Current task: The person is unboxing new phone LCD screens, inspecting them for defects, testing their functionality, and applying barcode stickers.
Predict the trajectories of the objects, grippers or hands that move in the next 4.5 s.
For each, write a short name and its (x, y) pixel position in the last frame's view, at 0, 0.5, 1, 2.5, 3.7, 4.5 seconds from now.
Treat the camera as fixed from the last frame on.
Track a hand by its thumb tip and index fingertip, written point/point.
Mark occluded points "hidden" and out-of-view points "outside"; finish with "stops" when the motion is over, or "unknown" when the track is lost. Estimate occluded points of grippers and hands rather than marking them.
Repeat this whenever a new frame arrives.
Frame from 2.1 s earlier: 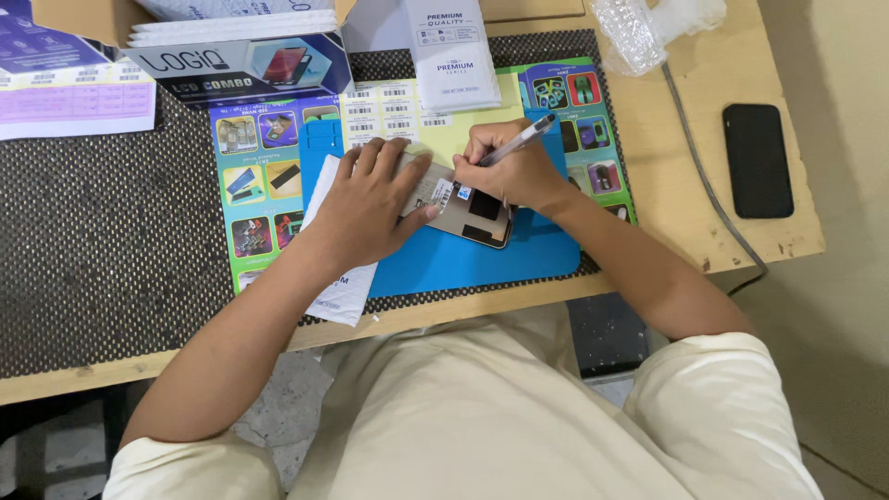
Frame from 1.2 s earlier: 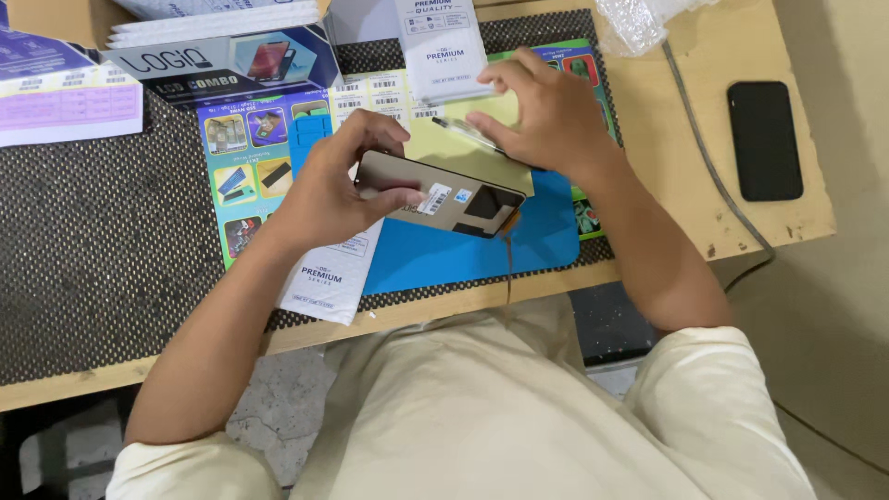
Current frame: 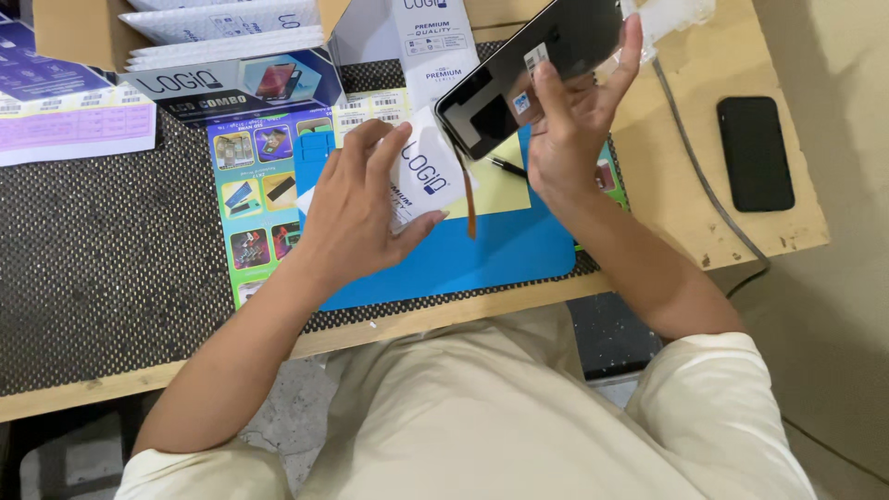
white LOGIQ padded sleeve: (403, 187) (396, 182) (380, 164) (216, 14) hidden hidden
white LOGIQ padded sleeve: (435, 44) (435, 44) (435, 44) outside (357, 155) (300, 164)
left hand: (442, 212)/(403, 132) (440, 201)/(395, 133) (418, 180)/(381, 110) (249, 66)/(212, 5) (377, 139)/(419, 120) (411, 181)/(422, 186)
right hand: (543, 69)/(636, 24) (540, 74)/(630, 29) (428, 161)/(433, 124) (514, 50)/(522, 28) (433, 176)/(421, 158) (485, 114)/(466, 122)

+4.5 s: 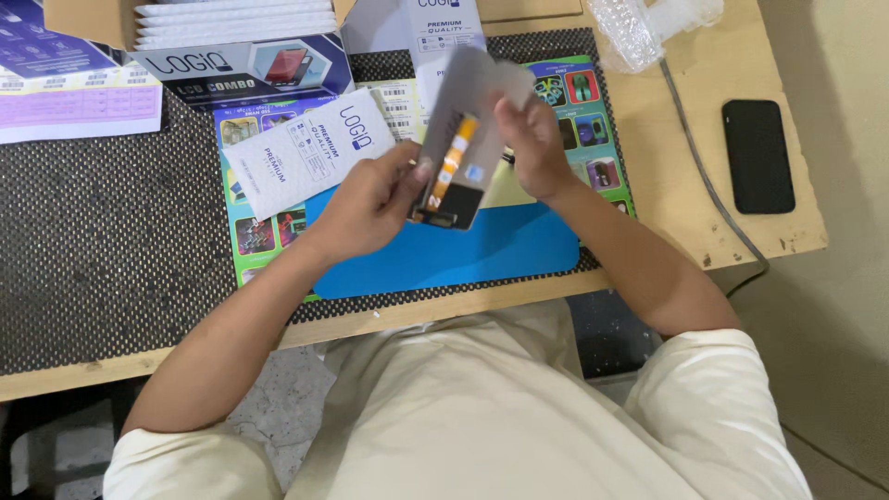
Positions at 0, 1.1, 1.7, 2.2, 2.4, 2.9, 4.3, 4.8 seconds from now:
phone LCD screen with orange flex cable: (468, 139) (450, 80) (448, 67) (496, 36) (517, 15) (520, 11) (412, 150) (370, 109)
left hand: (425, 170)/(434, 176) (416, 167)/(448, 178) (444, 177)/(440, 153) (433, 167)/(453, 160) (440, 180)/(439, 147) (449, 226)/(456, 198) (413, 159)/(425, 167) (299, 130)/(289, 119)
right hand: (500, 105)/(479, 114) (475, 148)/(463, 133) (465, 150)/(451, 125) (506, 103)/(494, 107) (525, 82)/(532, 117) (523, 75)/(520, 97) (460, 147)/(435, 173) (457, 142)/(457, 102)

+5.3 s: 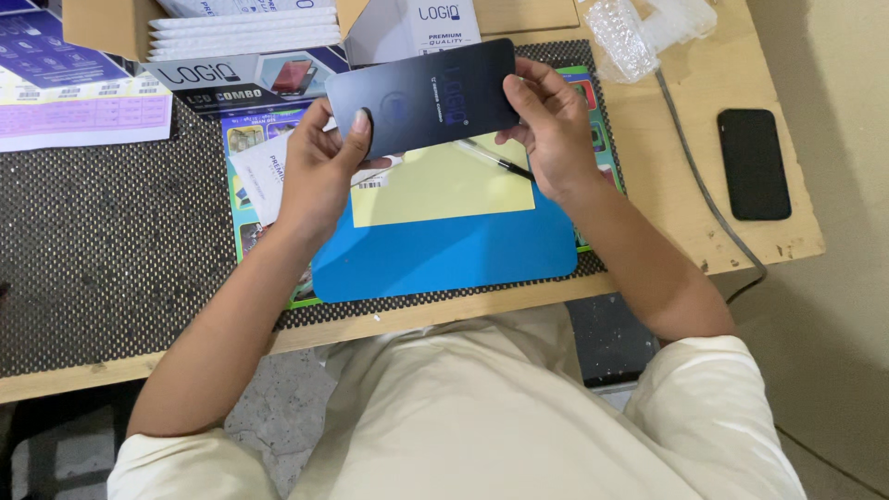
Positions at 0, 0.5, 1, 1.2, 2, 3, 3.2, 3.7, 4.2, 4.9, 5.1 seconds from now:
phone LCD screen with orange flex cable: (422, 97) (434, 89) (441, 88) (401, 54) (393, 80) (428, 156) (436, 152) (436, 143) (424, 99) (431, 102) (477, 115)
clear LOGIQ protective film: (422, 97) (434, 89) (444, 105) (412, 112) (407, 162) (436, 139) (439, 133) (448, 131) (424, 99) (431, 102) (477, 115)
left hand: (365, 120)/(366, 101) (395, 143)/(379, 111) (412, 162)/(407, 143) (374, 140)/(367, 122) (345, 167)/(341, 134) (376, 153)/(401, 126) (366, 132)/(401, 124) (372, 130)/(383, 166) (349, 115)/(378, 84) (379, 132)/(395, 92) (383, 140)/(413, 104)
right hand: (511, 86)/(508, 65) (523, 78)/(524, 61) (462, 139)/(465, 153) (467, 154)/(471, 154) (518, 142)/(516, 141) (525, 90)/(519, 95) (534, 95)/(533, 98) (539, 98)/(541, 108) (562, 53)/(555, 66) (482, 126)/(475, 56) (539, 126)/(546, 14)

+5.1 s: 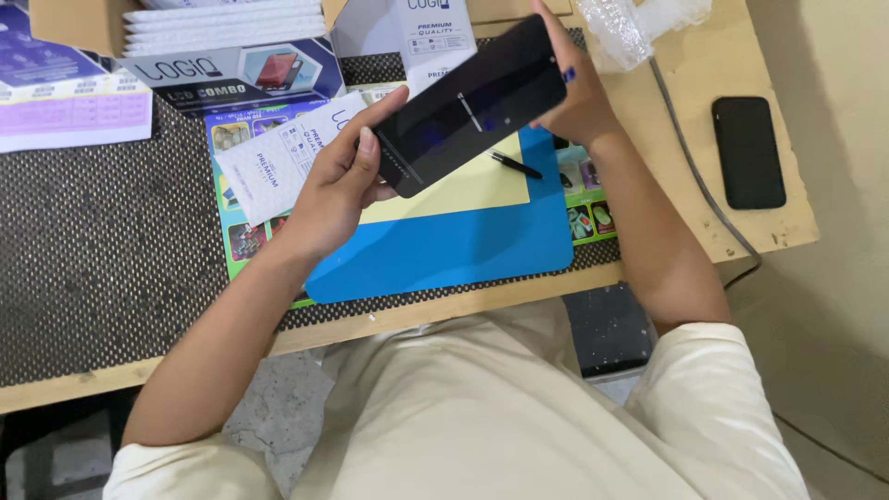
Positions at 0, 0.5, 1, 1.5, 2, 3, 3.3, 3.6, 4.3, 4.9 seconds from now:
phone LCD screen with orange flex cable: (468, 106) (425, 82) (434, 110) (425, 97) (421, 94) (427, 94) (453, 125) (467, 159) (304, 91) (298, 93)
clear LOGIQ protective film: (468, 106) (425, 82) (437, 110) (448, 99) (421, 94) (427, 94) (453, 125) hidden hidden hidden
left hand: (371, 134)/(401, 96) (334, 112)/(373, 83) (387, 144)/(392, 97) (375, 127)/(385, 104) (368, 130)/(385, 105) (352, 122)/(376, 98) (374, 131)/(406, 131) (409, 179)/(444, 175) (255, 97)/(277, 77) (251, 104)/(275, 65)
right hand: (531, 116)/outside (532, 90)/(514, 31) (494, 84)/(500, 90) (543, 76)/(547, 85) (518, 67)/(508, 62) (509, 68)/(519, 23) (508, 93)/(512, 92) (484, 109)/(494, 83) (402, 210)/(372, 169) (389, 189)/(363, 179)

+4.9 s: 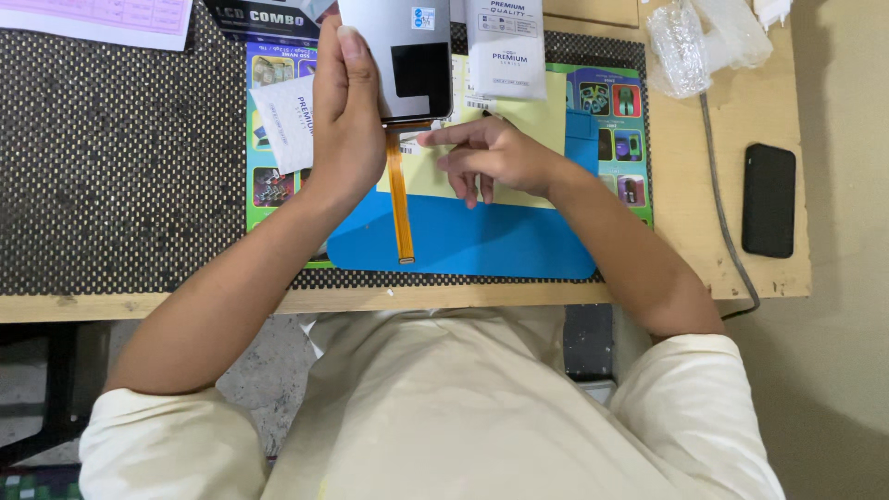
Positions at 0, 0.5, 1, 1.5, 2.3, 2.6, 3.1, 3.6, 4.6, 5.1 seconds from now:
clear and black ballpoint pen: (558, 153) (558, 153) (558, 153) (558, 153) hidden hidden hidden (550, 129) (551, 144) (549, 144)
phone LCD screen with orange flex cable: (397, 39) (408, 37) (420, 36) (419, 32) (490, 70) (491, 77) (461, 137) (450, 164) (467, 179) (466, 179)
small white barcode sticker: hidden hidden hidden (518, 67) (494, 95) (482, 96) (464, 139) (445, 159) (456, 160) (455, 162)
left hand: (350, 39)/(377, 3) (363, 45)/(384, 18) (376, 53)/(391, 71) (386, 74)/(372, 25) (473, 140)/(469, 134) (495, 131)/(486, 119) (421, 78)/(432, 82) (425, 131)/(408, 92) (458, 185)/(456, 142) (457, 184)/(459, 139)
right hand: (443, 163)/(414, 147) (424, 147)/(437, 150) (422, 143)/(425, 143) (536, 58)/(543, 69) (507, 84)/(546, 88) (503, 85)/(508, 94) (476, 111)/(487, 137) (544, 163)/(562, 133) (476, 145)/(495, 149) (478, 139)/(498, 149)

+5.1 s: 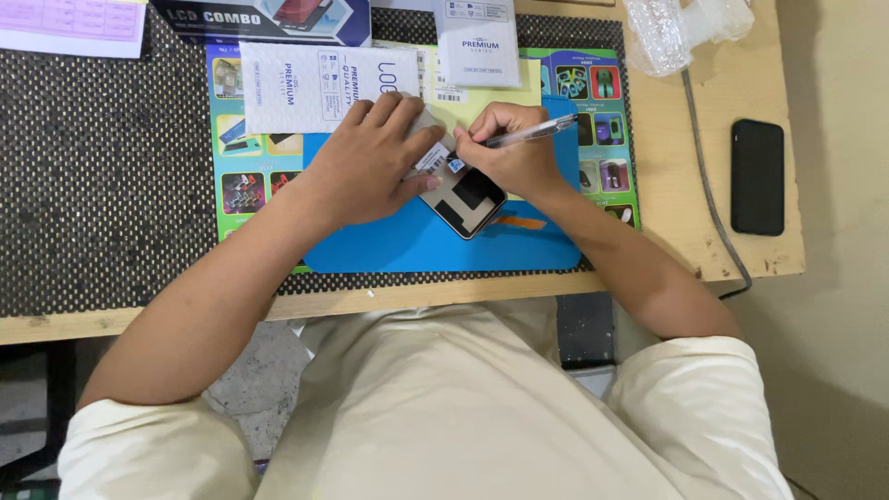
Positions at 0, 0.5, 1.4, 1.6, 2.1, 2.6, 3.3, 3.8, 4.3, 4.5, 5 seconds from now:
clear and black ballpoint pen: (525, 135) (525, 134) (527, 134) (526, 144) (513, 93) (507, 115) (497, 150) stops
white LOGIQ padded sleeve: (329, 87) (329, 87) (329, 87) (329, 87) (329, 87) (329, 87) (357, 100) (339, 112) (352, 119) (417, 110) outside
phone LCD screen with orange flex cable: (444, 175) (445, 174) (445, 173) (443, 169) (455, 171) (486, 155) (541, 40) (518, 54) hidden hidden hidden
small white barcode sticker: (432, 158) (432, 157) (433, 158) (432, 158) (446, 162) (488, 155) (552, 42) (523, 67) hidden hidden hidden
left hand: (435, 180)/(434, 135) (437, 180)/(433, 129) (439, 180)/(433, 114) (433, 203)/(421, 93) (434, 200)/(438, 91) (448, 149)/(424, 49) (405, 133)/(373, 55) (455, 117)/(368, 25) (453, 162)/(411, 56) (445, 142)/(429, 40) outside
right hand: (454, 133)/(475, 143) (458, 127)/(475, 147) (455, 125)/(477, 148) (456, 126)/(476, 150) (485, 119)/(509, 73) (504, 131)/(530, 30) (581, 61)/(643, 8) (551, 81)/(612, 31) (436, 155)/(444, 106) (484, 123)/(490, 86) (527, 60)/(544, 20)

